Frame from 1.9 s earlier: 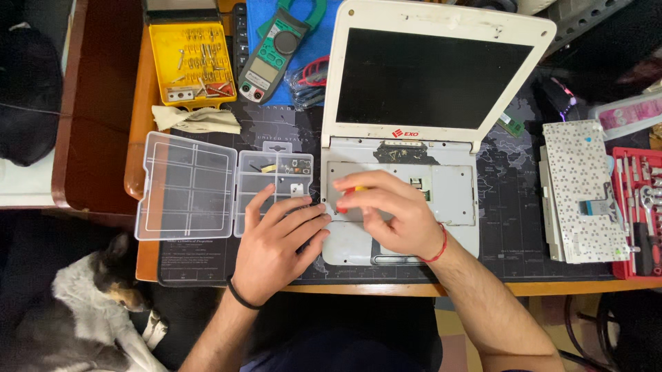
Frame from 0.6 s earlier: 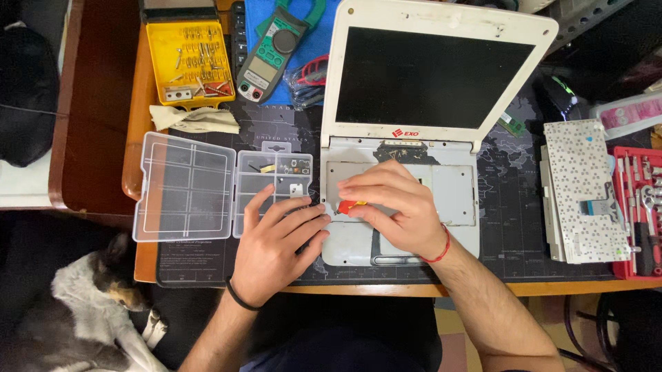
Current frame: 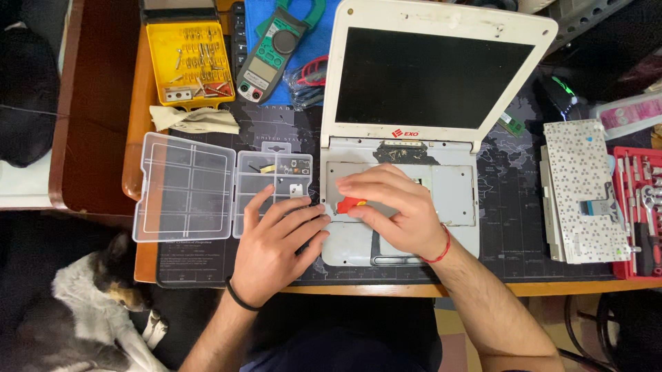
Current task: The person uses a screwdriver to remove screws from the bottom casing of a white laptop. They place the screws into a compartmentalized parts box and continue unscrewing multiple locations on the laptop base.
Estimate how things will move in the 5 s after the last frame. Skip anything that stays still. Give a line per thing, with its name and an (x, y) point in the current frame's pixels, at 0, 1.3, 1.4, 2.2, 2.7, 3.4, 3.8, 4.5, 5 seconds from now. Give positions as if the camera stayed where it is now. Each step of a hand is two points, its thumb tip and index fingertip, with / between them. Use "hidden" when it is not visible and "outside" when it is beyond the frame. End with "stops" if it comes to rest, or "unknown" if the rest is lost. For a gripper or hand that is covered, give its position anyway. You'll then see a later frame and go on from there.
red and yellow screwdriver: (351, 204) (381, 178) (380, 181) (376, 184) (366, 188) (363, 191) (352, 193) stops
left hand: (328, 229)/(329, 222) (344, 264)/(341, 238) (344, 264)/(342, 239) (327, 230)/(327, 221) (328, 226)/(328, 217) (328, 224)/(327, 220) stops
right hand: (347, 207)/(339, 189) (371, 185)/(370, 152) (369, 187)/(368, 154) (373, 188)/(373, 157) (368, 192)/(365, 172) (365, 202)/(362, 177) (352, 204)/(345, 177) (350, 202)/(339, 169) (346, 202)/(335, 169)

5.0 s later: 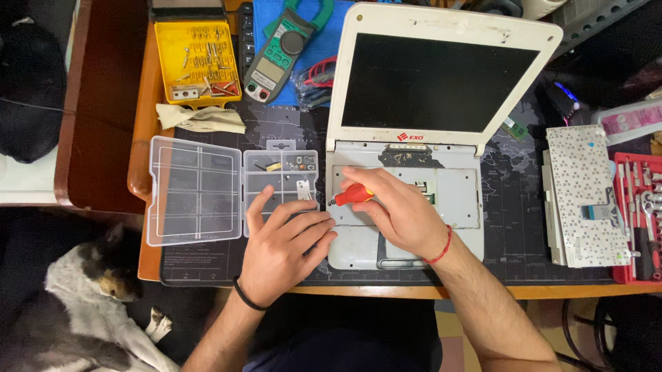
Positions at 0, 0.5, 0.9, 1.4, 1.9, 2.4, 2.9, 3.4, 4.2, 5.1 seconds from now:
red and yellow screwdriver: (354, 194) (335, 195) (337, 195) (333, 200) (334, 199) (372, 186) (359, 202) (358, 201) (353, 213) (352, 213)
left hand: (334, 229)/(335, 225) (334, 230)/(334, 226) (351, 275)/(343, 236) (344, 266)/(345, 242) (342, 266)/(347, 243) (346, 269)/(340, 245) (343, 250)/(338, 227) stops
right hand: (353, 203)/(342, 170) (344, 198)/(321, 173) (348, 199)/(327, 171) (338, 205)/(319, 180) (338, 205)/(320, 182) (376, 193)/(368, 157) (361, 214)/(351, 184) (360, 209)/(349, 182) (348, 223)/(340, 200) (364, 212)/(339, 201)

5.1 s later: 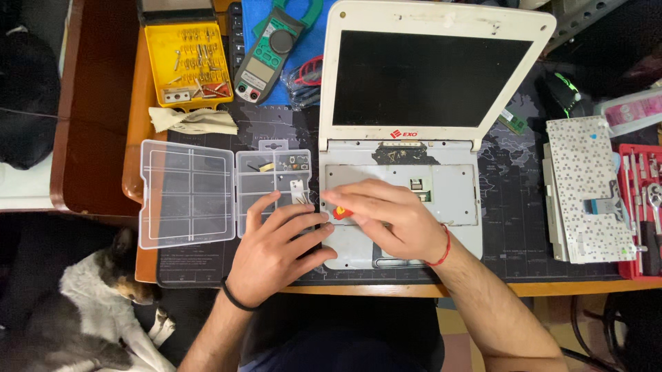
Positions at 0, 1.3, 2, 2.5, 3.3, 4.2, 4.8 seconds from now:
right hand: (354, 211)/(328, 200) (348, 243)/(344, 231) (348, 224)/(344, 222) (357, 208)/(339, 203) (351, 210)/(338, 208) (356, 213)/(345, 222) (356, 211)/(338, 202)

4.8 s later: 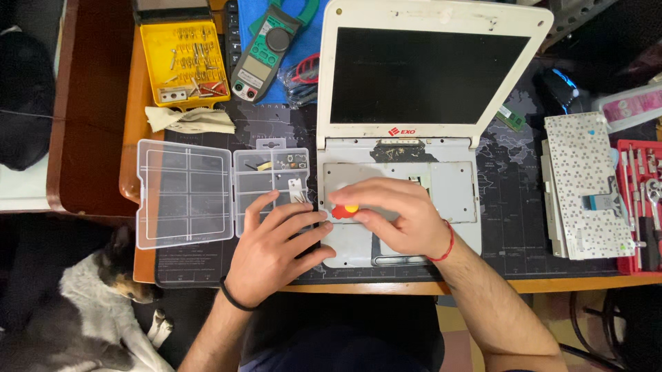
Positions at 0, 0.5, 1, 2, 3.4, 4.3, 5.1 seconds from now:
red and yellow screwdriver: (345, 210) (345, 212) (343, 211) (356, 198) (342, 207) (348, 204) (361, 189)
right hand: (353, 210)/(335, 200) (349, 220)/(348, 209) (350, 219)/(338, 217) (355, 206)/(355, 199) (350, 213)/(341, 204) (352, 213)/(347, 197) (362, 197)/(367, 178)

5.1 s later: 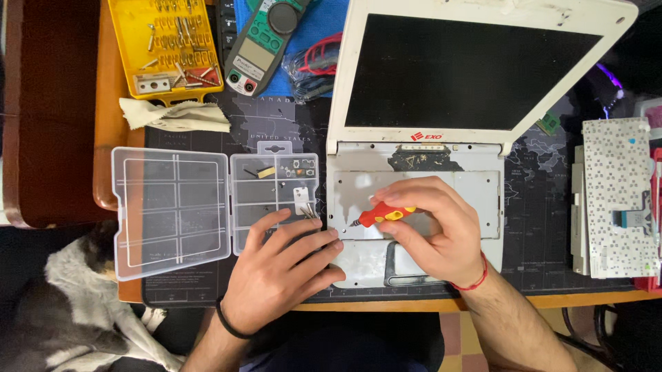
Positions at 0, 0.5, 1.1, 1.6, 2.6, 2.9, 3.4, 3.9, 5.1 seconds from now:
red and yellow screwdriver: (380, 214) (372, 219) (359, 228) (359, 233) (360, 236) (360, 242) stops
right hand: (380, 223)/(388, 202) (373, 230)/(378, 206) (372, 238)/(364, 233) (360, 252)/(357, 242) (361, 254)/(375, 239) (363, 252)/(365, 250) (369, 274)/(377, 255) (377, 255)/(368, 246) (366, 258)/(375, 250)

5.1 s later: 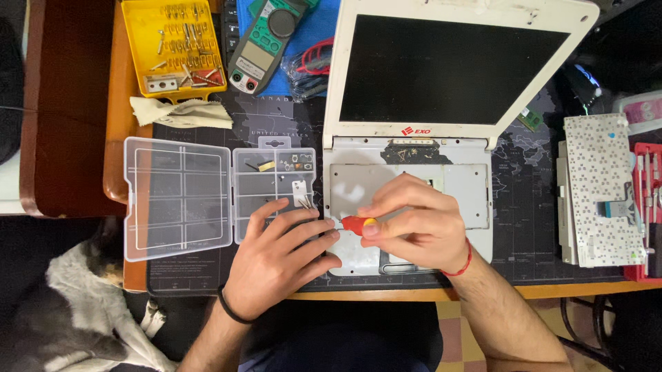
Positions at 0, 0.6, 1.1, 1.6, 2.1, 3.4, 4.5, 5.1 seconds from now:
red and yellow screwdriver: (358, 224) (355, 220) (359, 217) (363, 220) (363, 216) (452, 166) (483, 150) (495, 146)
left hand: (346, 258)/(336, 236) (346, 258)/(336, 236) (345, 256)/(336, 237) (345, 258)/(337, 238) (346, 259)/(337, 239) (344, 249)/(337, 233) (392, 199)/(379, 199) (388, 167)/(386, 162)
right hand: (361, 239)/(368, 231) (360, 252)/(363, 226) (359, 240)/(372, 221) (362, 238)/(379, 227) (364, 227)/(371, 220) (454, 171)/(485, 145) (510, 133)/(488, 123) (503, 130)/(501, 128)

